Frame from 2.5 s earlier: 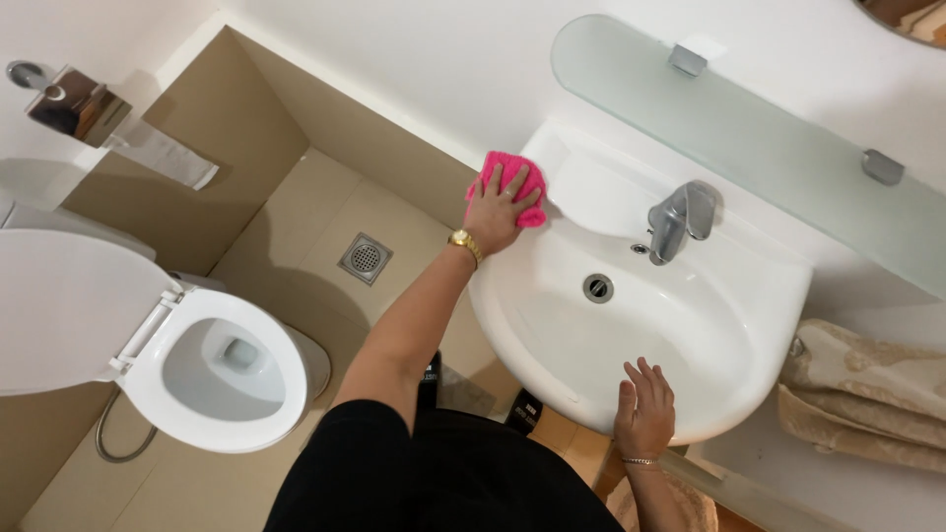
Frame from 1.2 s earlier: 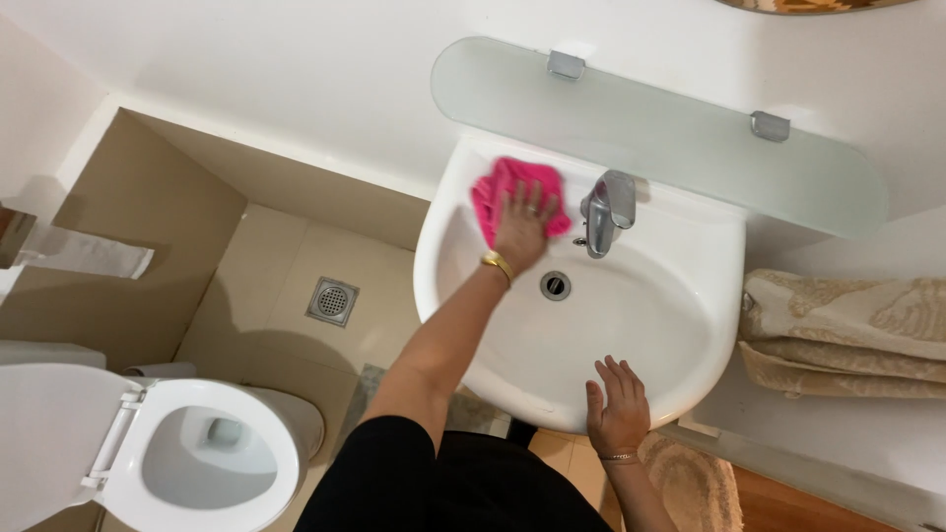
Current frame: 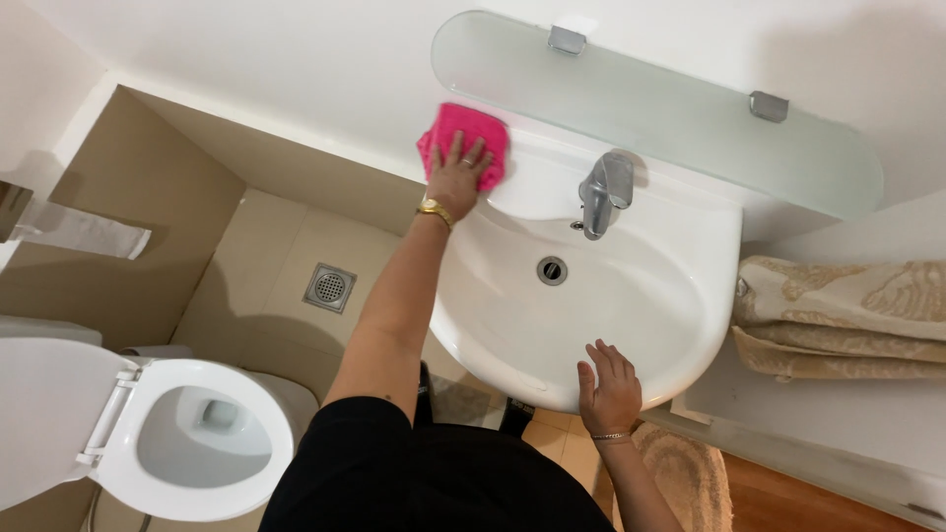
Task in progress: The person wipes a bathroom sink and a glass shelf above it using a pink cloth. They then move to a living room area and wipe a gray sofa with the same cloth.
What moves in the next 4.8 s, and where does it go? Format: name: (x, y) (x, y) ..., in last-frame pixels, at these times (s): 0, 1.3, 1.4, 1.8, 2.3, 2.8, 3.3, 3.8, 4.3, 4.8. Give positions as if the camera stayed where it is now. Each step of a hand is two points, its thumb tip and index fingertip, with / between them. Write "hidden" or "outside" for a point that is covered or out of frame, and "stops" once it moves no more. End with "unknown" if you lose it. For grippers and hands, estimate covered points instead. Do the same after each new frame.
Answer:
pink cloth: (464, 146) (424, 305) (436, 322) (647, 391) (507, 375) (667, 339) (504, 323) (638, 388) (649, 377) (707, 285)
left hand: (489, 184)/(493, 153) (374, 314)/(363, 288) (400, 296)/(386, 269) (475, 286)/(471, 258) stops
right hand: (584, 364)/(588, 348) (412, 327)/(431, 266) (429, 350)/(435, 288) (669, 423)/(634, 375) (468, 369)/(481, 331) (652, 334)/(648, 310) (459, 318)/(478, 294) (627, 424)/(587, 383) (620, 403)/(624, 362) (689, 294)/(708, 268)

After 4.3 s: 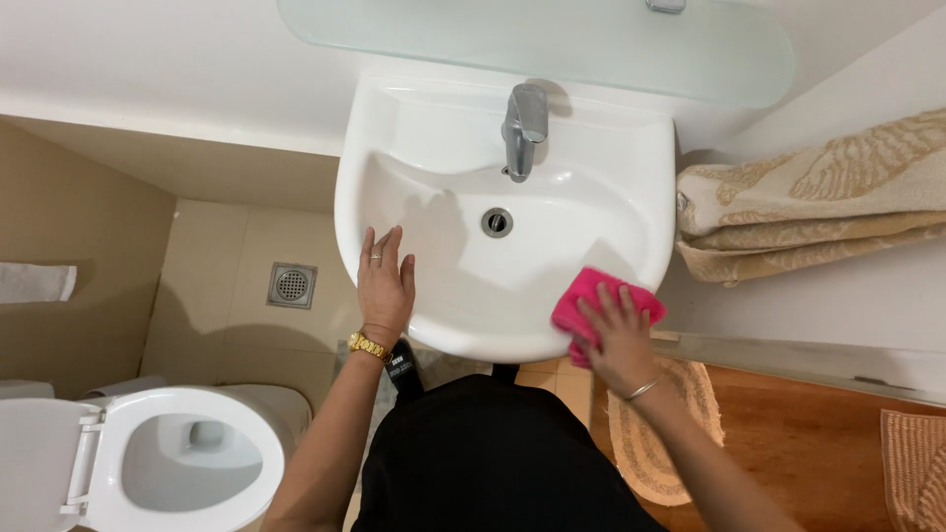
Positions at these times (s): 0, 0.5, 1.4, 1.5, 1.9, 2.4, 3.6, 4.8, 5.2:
pink cloth: (603, 312) (648, 207) (624, 166) (598, 162) (652, 159) (655, 154) (611, 230) (520, 339) (516, 325)
left hand: (410, 257)/(400, 230) (410, 257)/(401, 232) (656, 414)/(653, 415) (644, 394)/(651, 394) (559, 338)/(587, 322) (476, 291)/(481, 266) (472, 303)/(473, 282) (461, 290)/(463, 269) (441, 312)/(459, 276)
right hand: (579, 343)/(577, 302) (633, 221)/(647, 189) (587, 170)/(589, 136) (568, 177)/(559, 142) (615, 160)/(618, 135) (634, 162)/(640, 132) (595, 258)/(569, 238) (473, 362)/(466, 325) (503, 302)/(489, 287)

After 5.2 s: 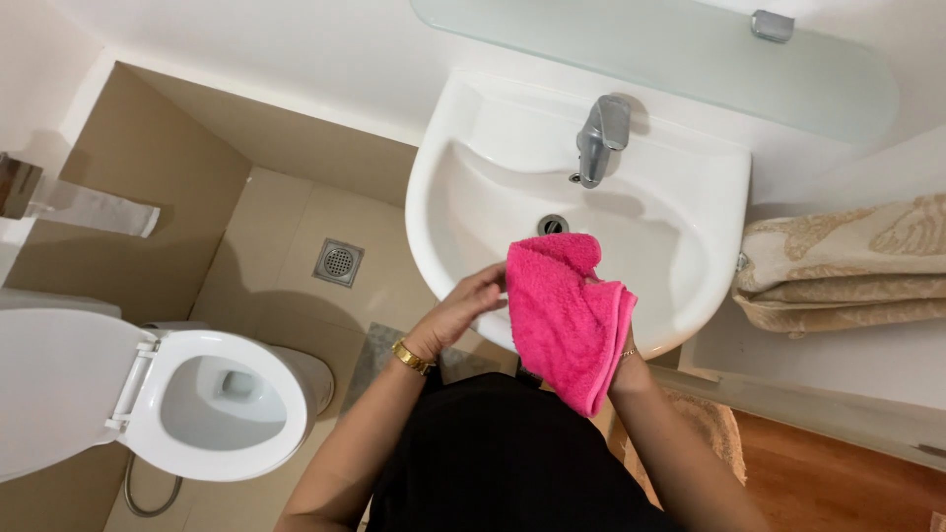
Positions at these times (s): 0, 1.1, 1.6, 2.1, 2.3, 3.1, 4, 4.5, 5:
pink cloth: (566, 318) (459, 291) (515, 322) (442, 192) (461, 198) (437, 227) (449, 214) (492, 203) (530, 266)
left hand: (505, 283)/(521, 258) (447, 265)/(451, 256) (559, 369)/(561, 332) (471, 220)/(466, 191) (495, 230)/(489, 199) (475, 259)/(462, 243) (464, 241)/(441, 205) (471, 240)/(445, 209) (472, 238)/(446, 208)
right hand: (558, 293)/(545, 277) (509, 319)/(486, 292) (616, 311)/(618, 297) (611, 315)/(620, 305) (608, 317)/(618, 308) (612, 311)/(615, 305) (427, 250)/(430, 208) (497, 229)/(481, 200) (540, 290)/(521, 269)

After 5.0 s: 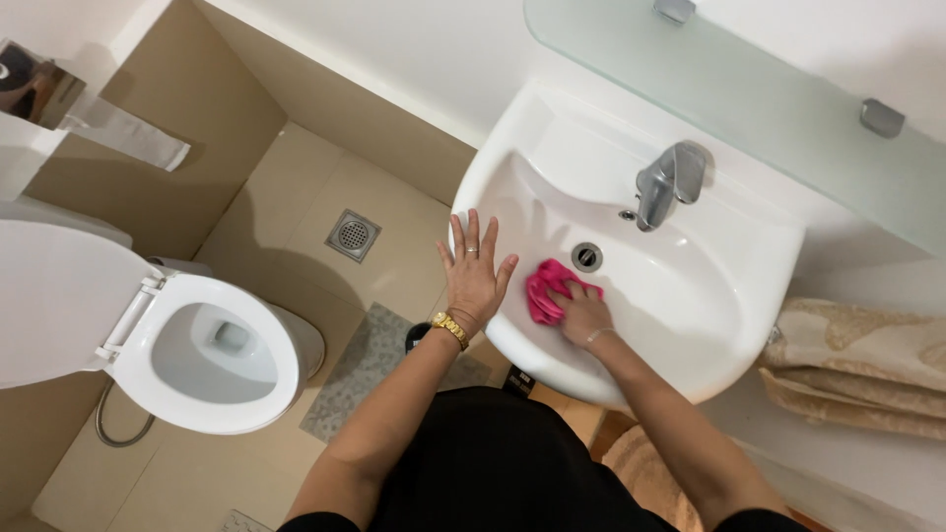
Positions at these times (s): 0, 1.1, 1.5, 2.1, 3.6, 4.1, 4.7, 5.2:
pink cloth: (557, 291) (548, 226) (609, 254) (526, 304) (732, 249) (705, 312) (721, 354) (648, 362)
right hand: (562, 317)/(547, 291) (542, 233)/(539, 225) (614, 264)/(615, 264) (521, 318)/(516, 316) (756, 266)/(736, 246) (677, 324)/(677, 322) (737, 376)/(731, 339) (634, 377)/(632, 378)

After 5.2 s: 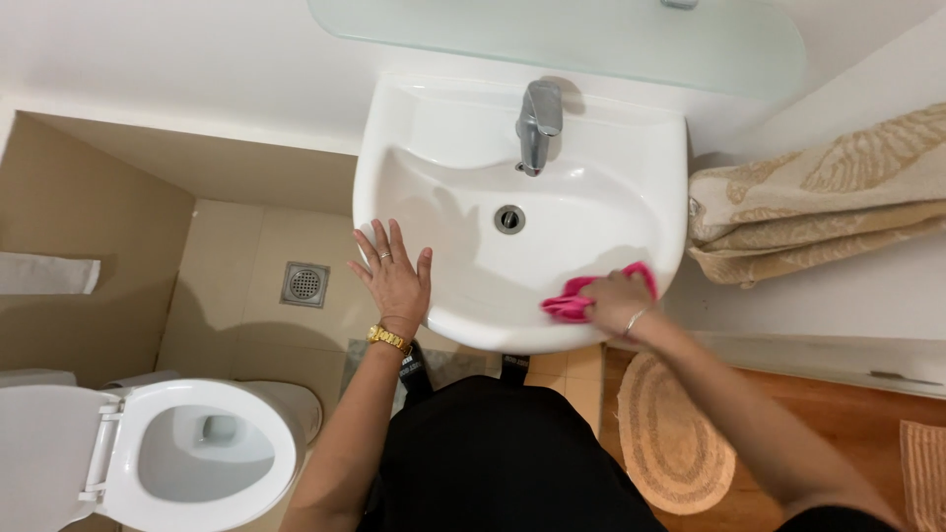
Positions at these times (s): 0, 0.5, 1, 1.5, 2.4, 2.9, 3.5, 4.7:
pink cloth: (597, 294) (570, 185) (576, 300) (553, 269) (597, 257) (462, 292) (369, 266) (377, 263)
left hand: (429, 250)/(392, 222) (428, 251)/(390, 224) (427, 252)/(388, 225) (423, 251)/(391, 226) (427, 253)/(391, 227) (366, 257)/(352, 231) (383, 278)/(377, 253) (409, 280)/(374, 254)
right hand: (589, 313)/(589, 314) (549, 201)/(542, 194) (575, 300)/(577, 299) (586, 265)/(569, 243) (591, 277)/(587, 260) (476, 309)/(461, 283) (392, 314)/(377, 272) (566, 297)/(568, 293)

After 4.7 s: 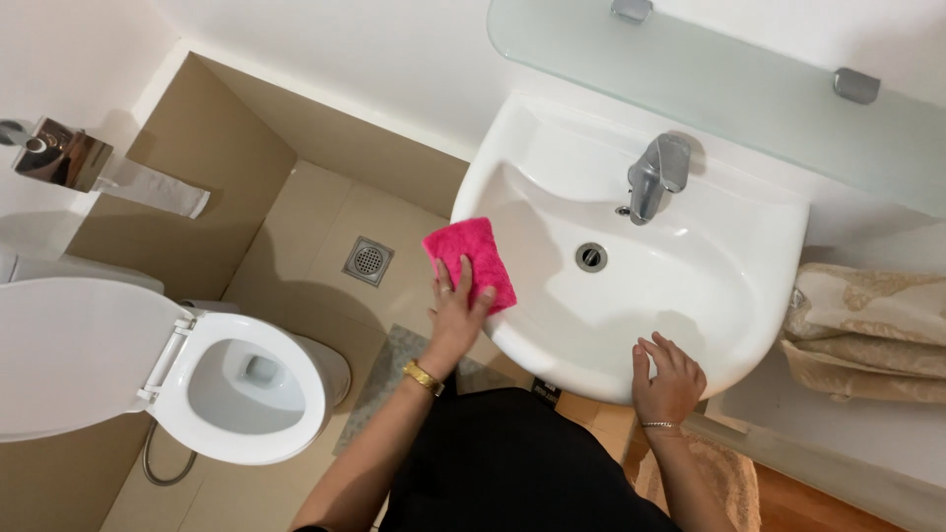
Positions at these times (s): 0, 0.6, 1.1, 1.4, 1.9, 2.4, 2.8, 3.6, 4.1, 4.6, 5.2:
pink cloth: (470, 265) (507, 141) (521, 141) (527, 146) (478, 291) (522, 348) (465, 279) (680, 374) (535, 321) (589, 311) (710, 326)
left hand: (497, 289)/(468, 255) (527, 148)/(522, 126) (521, 148)/(531, 128) (528, 154)/(542, 141) (467, 315)/(483, 288) (537, 384)/(533, 332) (442, 318)/(435, 287) (542, 296)/(539, 267) stops
right hand: (639, 348)/(640, 345) (641, 351)/(643, 345) (637, 353)/(642, 346) (640, 353)/(644, 345) (637, 354)/(641, 347) (560, 367)/(546, 336) (442, 299)/(466, 246) (668, 373)/(671, 354) (511, 311)/(504, 306) (561, 309)/(578, 292) (698, 325)/(698, 317)

